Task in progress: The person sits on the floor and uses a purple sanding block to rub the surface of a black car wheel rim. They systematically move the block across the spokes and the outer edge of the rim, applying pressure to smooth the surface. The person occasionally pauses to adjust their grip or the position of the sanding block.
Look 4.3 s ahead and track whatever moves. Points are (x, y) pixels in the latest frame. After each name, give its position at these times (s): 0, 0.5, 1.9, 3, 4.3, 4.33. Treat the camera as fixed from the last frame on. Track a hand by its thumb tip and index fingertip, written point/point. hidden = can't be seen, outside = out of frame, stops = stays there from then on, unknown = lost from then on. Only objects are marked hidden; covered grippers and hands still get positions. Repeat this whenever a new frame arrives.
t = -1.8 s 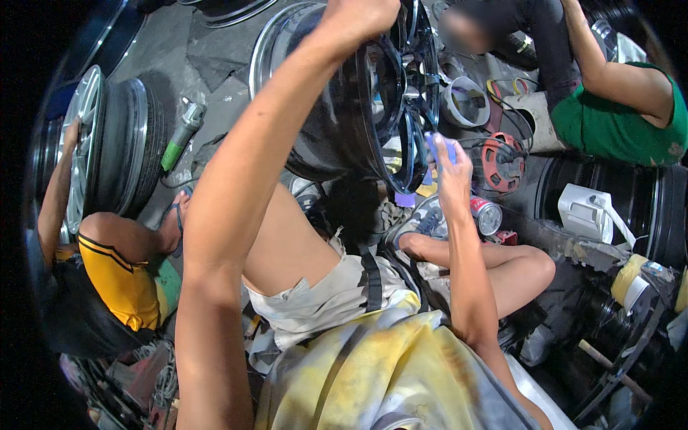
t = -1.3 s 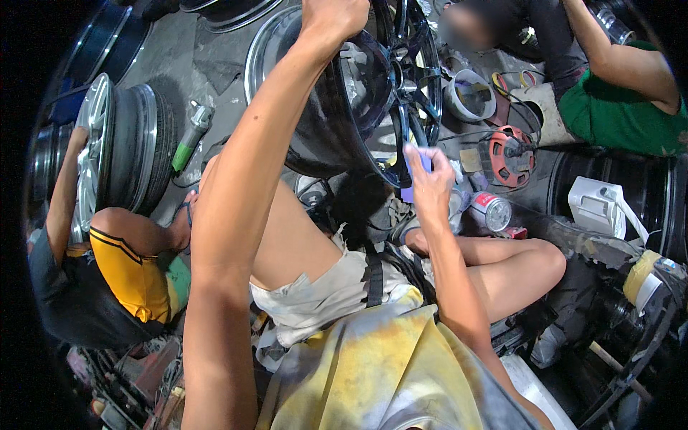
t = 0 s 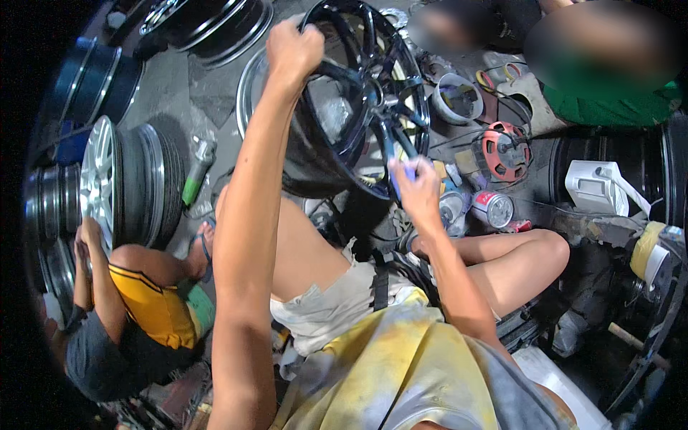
purple sanding block: (403, 177) (400, 154) (398, 170) (402, 186) stops
left hand: (312, 22)/(309, 16) (306, 30)/(299, 20) (299, 33)/(292, 23) (297, 35)/(291, 26) (301, 32)/(296, 21) (301, 32)/(295, 21)
right hand: (391, 160)/(398, 171) (388, 146)/(395, 157) (387, 154)/(395, 166) (392, 163)/(400, 173) (389, 163)/(401, 177) (389, 167)/(401, 180)

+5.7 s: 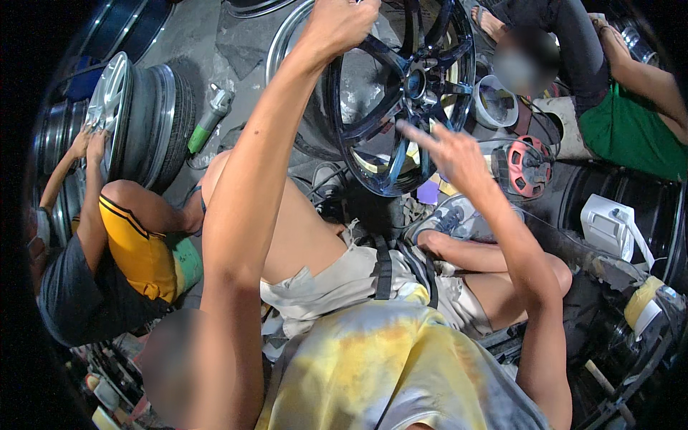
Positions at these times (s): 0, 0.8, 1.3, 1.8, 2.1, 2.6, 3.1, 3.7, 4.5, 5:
purple sanding block: (439, 142) (457, 182) (462, 143) (462, 179) (468, 180) (452, 165) (450, 145) (447, 149) (438, 145) (438, 161)
left hand: outside outside outside outside outside outside outside outside outside (399, 1)/outside
right hand: (437, 154)/(399, 130) (446, 178)/(449, 159) (432, 136)/(460, 130) (433, 178)/(456, 166) (456, 172)/(459, 174) (438, 149)/(447, 158) (436, 136)/(445, 147) (434, 138)/(443, 150) (430, 138)/(442, 152) (429, 145)/(440, 156)

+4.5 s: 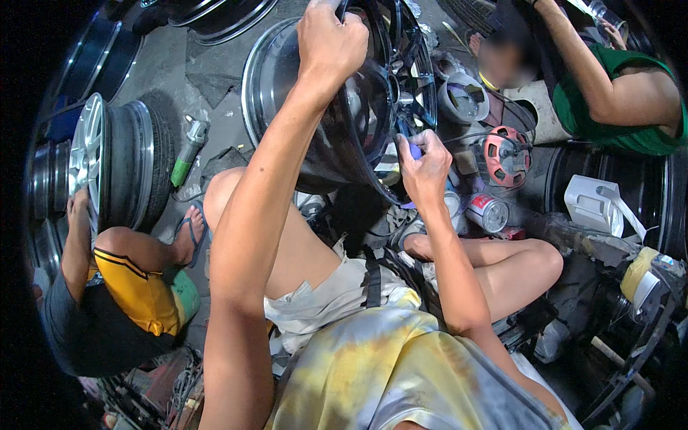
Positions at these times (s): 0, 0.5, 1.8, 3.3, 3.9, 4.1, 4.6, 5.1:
purple sanding block: (411, 152) (413, 167) (409, 150) (445, 168) (420, 172) (416, 167) (431, 194) (423, 191)
left hand: (342, 15)/(337, 2) (352, 15)/outside (344, 17)/(342, 1) (327, 18)/(314, 0) (353, 16)/(359, 1) (352, 15)/(360, 1) (346, 16)/outside (266, 19)/(258, 20)
right hand: (402, 146)/(415, 158) (402, 153)/(414, 163) (399, 148)/(413, 161) (434, 156)/(441, 148) (407, 188)/(368, 174) (409, 174)/(374, 153) (423, 204)/(428, 187) (419, 205)/(424, 183)

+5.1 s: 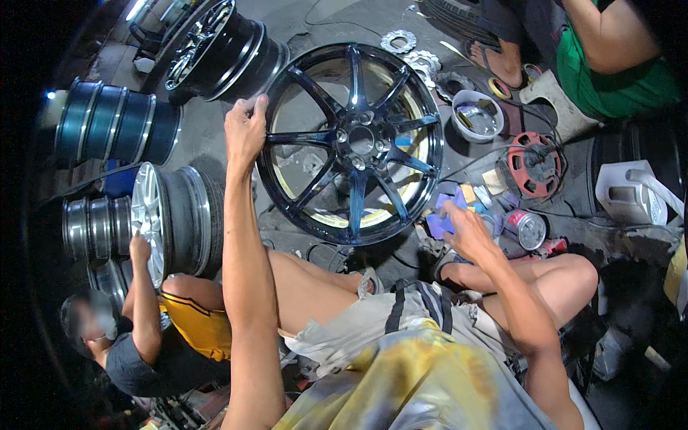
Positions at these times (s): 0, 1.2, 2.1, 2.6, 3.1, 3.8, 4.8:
black spoked wheel rim: (350, 144) (316, 150) (316, 154) (328, 153) (336, 149) (338, 147) (373, 137)
purple sanding block: (448, 220) (452, 217) (449, 215) (451, 218) (445, 218) (426, 211) (445, 192)
left hand: (265, 97)/(262, 97) (264, 157)/(261, 148) (352, 208)/(350, 209) (328, 162)/(322, 167) (325, 188)/(313, 192) (322, 160)/(331, 182) (388, 177)/(376, 178)
right hand: (447, 234)/(448, 212) (450, 220)/(448, 208) (447, 224)/(446, 210) (446, 224)/(451, 211) (440, 221)/(445, 210) (416, 210)/(424, 209) (437, 192)/(441, 193)

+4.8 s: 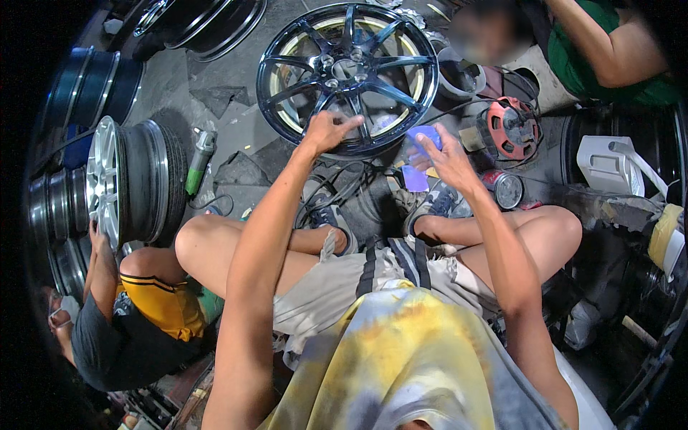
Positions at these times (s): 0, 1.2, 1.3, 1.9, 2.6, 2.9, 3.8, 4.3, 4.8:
purple sanding block: (424, 139) (364, 140) (364, 143) (364, 141) (364, 125) (369, 124) (409, 139) (410, 141) (395, 140)
left hand: (361, 123)/(346, 125) (333, 96)/(309, 113) (333, 97)/(309, 113) (334, 98)/(310, 114) (338, 95)/(316, 113) (344, 92)/(323, 111) (363, 116)/(320, 94) (367, 115)/(316, 85) (341, 105)/(320, 113)
right hand: (416, 138)/(418, 141) (365, 153)/(365, 141) (365, 151)/(364, 138) (366, 147)/(364, 137) (367, 139)/(361, 127) (370, 140)/(363, 126) (406, 140)/(414, 140) (407, 135)/(416, 129) (384, 135)/(386, 134)

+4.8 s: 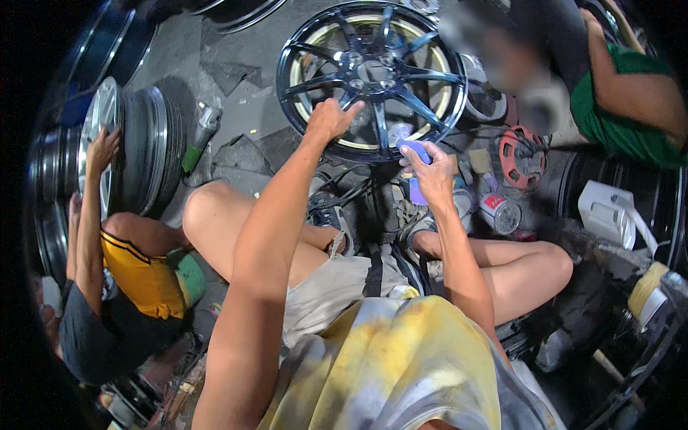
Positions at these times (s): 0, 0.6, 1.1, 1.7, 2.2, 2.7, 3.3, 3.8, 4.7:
purple sanding block: (414, 153) (407, 123) (418, 137) (393, 88) (419, 134) (408, 138) (404, 138) (404, 134) (401, 133)
left hand: (362, 105)/(337, 109) (371, 107)/(352, 113) (379, 106)/(356, 112) (363, 78)/(359, 105) (360, 79)/(357, 104) (362, 80)/(360, 103) (362, 82)/(359, 106) (365, 85)/(359, 109) (367, 86)/(358, 107)
right hand: (404, 147)/(405, 145) (394, 121)/(408, 131) (404, 127)/(417, 134) (382, 102)/(403, 89) (400, 133)/(413, 131) (395, 132)/(407, 132) (389, 124)/(404, 130) stops

